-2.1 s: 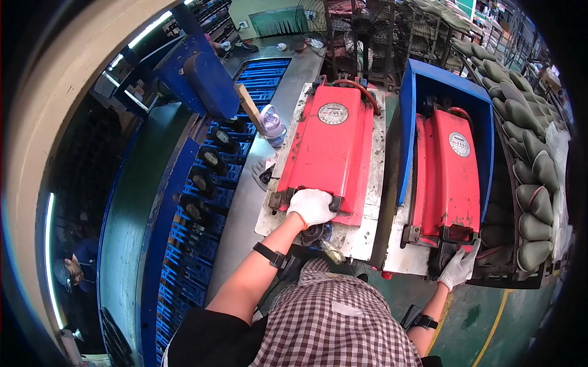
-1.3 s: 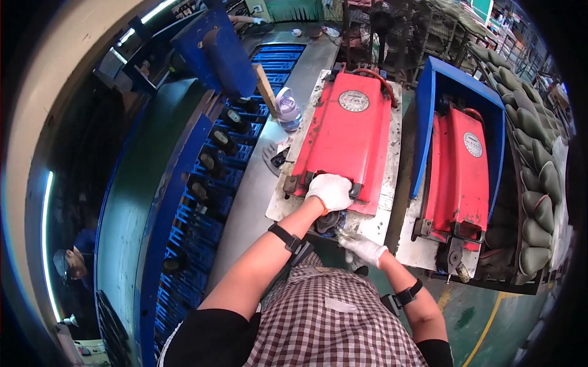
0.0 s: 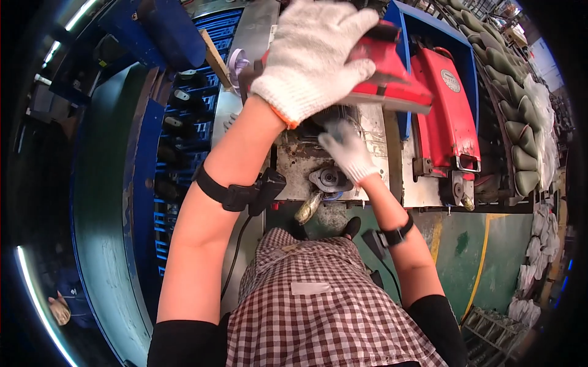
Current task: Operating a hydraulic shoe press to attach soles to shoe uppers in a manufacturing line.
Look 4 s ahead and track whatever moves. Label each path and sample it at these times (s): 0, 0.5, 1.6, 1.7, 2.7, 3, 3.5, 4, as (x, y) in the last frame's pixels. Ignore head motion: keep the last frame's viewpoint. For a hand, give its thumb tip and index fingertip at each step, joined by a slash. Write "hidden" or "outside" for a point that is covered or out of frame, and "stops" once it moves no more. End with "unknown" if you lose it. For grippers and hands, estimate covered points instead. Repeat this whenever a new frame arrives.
red press lid with worn grey round label: (367, 64) (368, 45) (368, 45) (368, 45) (368, 45) (368, 45) (368, 45) (333, 52)
black slip-on shoe on a last: (333, 117) (322, 104) (166, 205) (166, 205) (166, 205) (166, 205) hidden hidden
black slip-on shoe on a last: hidden hidden hidden hidden (217, 214) (288, 126) (324, 87) (322, 99)
left hand: (365, 59)/(374, 21) (256, 149)/(254, 127) (163, 226)/(156, 237) (163, 237)/(153, 250) (215, 246)/(228, 225) (260, 163)/(235, 137) (266, 21)/outside (341, 11)/(330, 3)
right hand: (319, 138)/(330, 124) (339, 101)/(333, 99) (326, 167)/(320, 157) (326, 167)/(320, 158) (272, 211)/(263, 181) (296, 147)/(305, 114) (303, 109)/(315, 88) (347, 123)/(354, 111)

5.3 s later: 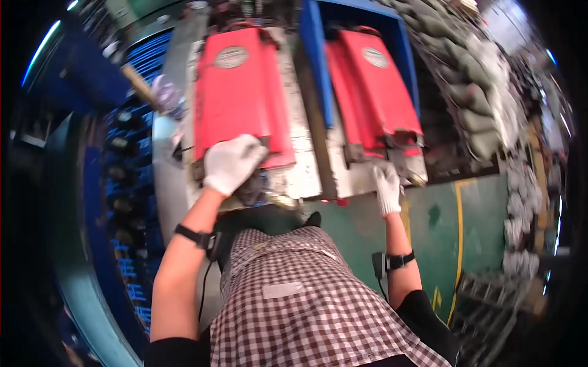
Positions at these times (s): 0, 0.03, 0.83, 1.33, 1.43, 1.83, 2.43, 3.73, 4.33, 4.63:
red press lid with white round label: (375, 90) (375, 90) (391, 85) (453, 43) (455, 38) (402, 21) stops
press locking lever with tape-wrapped handle: (415, 179) (415, 179) (393, 192) stops
black slip-on shoe on a last: hidden hidden hidden (378, 105) (385, 99) (301, 121) (140, 257) (131, 237) stops
left hand: (263, 146)/(253, 144) (261, 141)/(254, 138) (380, 158)/(395, 150) (438, 50)/(447, 38) (426, 47)/(438, 24) (305, 146)/(272, 124) (144, 255)/(140, 251) (200, 235)/(189, 224) (200, 235)/(189, 225) (206, 235)/(196, 224)
right hand: (377, 167)/(376, 164) (388, 164)/(390, 161) (393, 178)/(396, 176) (379, 104)/(388, 95) (402, 102)/(387, 103) (345, 139)/(319, 130) (252, 199)/(235, 190) (273, 181)/(270, 166) (273, 179)/(273, 165) (282, 175)/(279, 161)

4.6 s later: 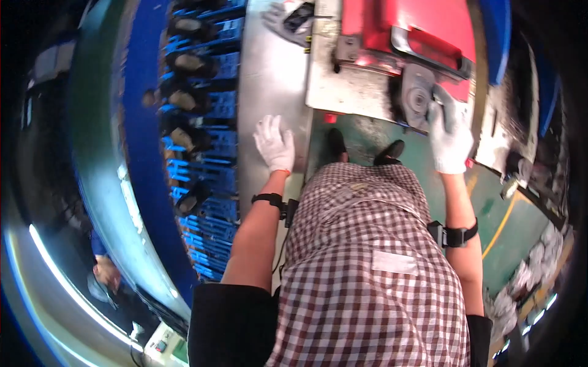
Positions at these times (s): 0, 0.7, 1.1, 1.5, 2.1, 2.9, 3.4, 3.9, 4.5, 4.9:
red press lid with white round label: hidden hidden hidden hidden hidden hidden (541, 89) (528, 81) stops
press locking lever with tape-wrapped handle: (510, 188) (510, 188) (510, 188) (510, 188) (510, 188) (510, 188) (510, 193) (511, 193) (531, 197) hidden
black slip-on shoe on a last: (193, 199) (198, 190) (206, 193) (326, 119) (553, 103) (539, 99) hidden hidden hidden hidden
left hand: (288, 133)/(278, 117) (181, 190)/(193, 185) (207, 200)/(202, 197) (263, 196)/(272, 120) unknown
right hand: (436, 105)/(439, 88) (475, 108)/(477, 91) (466, 110)/(469, 93) (422, 140)/(415, 109) (531, 103)/(543, 96) (526, 109)/(534, 108) (492, 182)/(488, 174) (500, 187)/(493, 184) (515, 171)/(520, 171) (513, 160)/(512, 162)

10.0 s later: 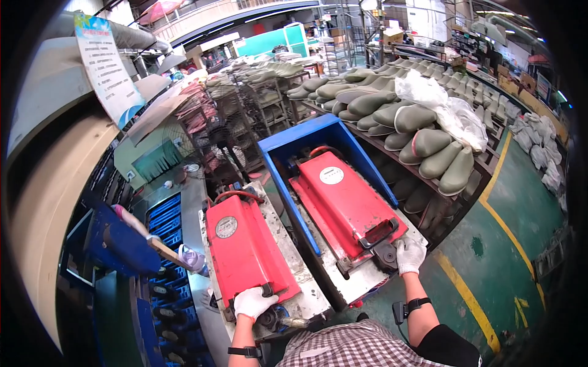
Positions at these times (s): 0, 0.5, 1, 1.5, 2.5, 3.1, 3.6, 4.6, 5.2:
red press lid with worn grey round label: (246, 254) (246, 254) (246, 254) (246, 254) (222, 245) stops
press locking lever with tape-wrapped handle: (293, 322) (293, 322) (293, 322) (293, 318) (267, 341) stops
black slip-on shoe on a last: hidden hidden hidden hidden hidden (245, 277) (210, 348) outside outside
left hand: (278, 299)/(266, 297) (279, 298)/(265, 298) (281, 296)/(272, 297) (283, 296)/(274, 295) (236, 258)/(215, 234) (206, 319)/(207, 302) (204, 354)/(211, 346) outside outside
right hand: (401, 242)/(403, 242) (402, 241)/(404, 242) (416, 232)/(414, 228) (297, 324)/(299, 320) (246, 293)/(246, 285) (248, 270)/(254, 254) (257, 323)/(246, 311) (275, 308)/(272, 305) (272, 314)/(270, 309)

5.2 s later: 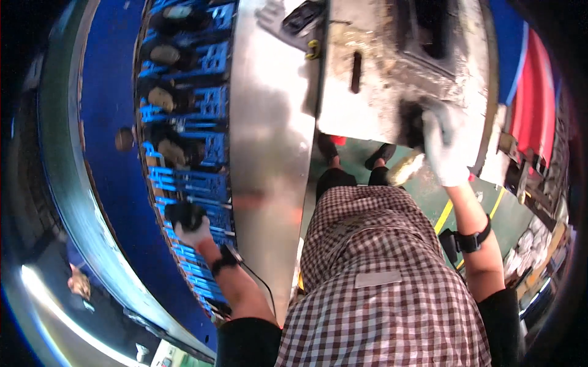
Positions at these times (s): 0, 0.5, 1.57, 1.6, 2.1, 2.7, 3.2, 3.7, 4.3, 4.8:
red press lid with white round label: (533, 101) (533, 101) (533, 101) (533, 101) (533, 101) (533, 101) (533, 101) (533, 101) (539, 101) (559, 114)
press locking lever with tape-wrapped handle: (406, 169) (406, 169) (406, 169) (406, 169) (403, 168) (426, 183) (454, 162) (454, 162) hidden hidden
press locking lever with tape-wrapped handle: (521, 198) (521, 198) (521, 198) (521, 198) (521, 198) (521, 198) (521, 198) (510, 180) (501, 190) (497, 197)
black slip-on shoe on a last: (186, 216) (315, 99) (429, 32) (430, 34) hidden hidden hidden hidden hidden hidden
left hand: (178, 221)/(176, 208) (289, 145)/(284, 104) unknown
right hand: (427, 117)/(427, 105) (342, 173)/(343, 89) (430, 43)/(439, 22) (441, 53)/(447, 33) (388, 171)/(370, 151) (399, 153)/(376, 156) (516, 165)/(518, 158) (514, 169)/(507, 165) (501, 188)/(492, 188) (514, 165)/(520, 158)

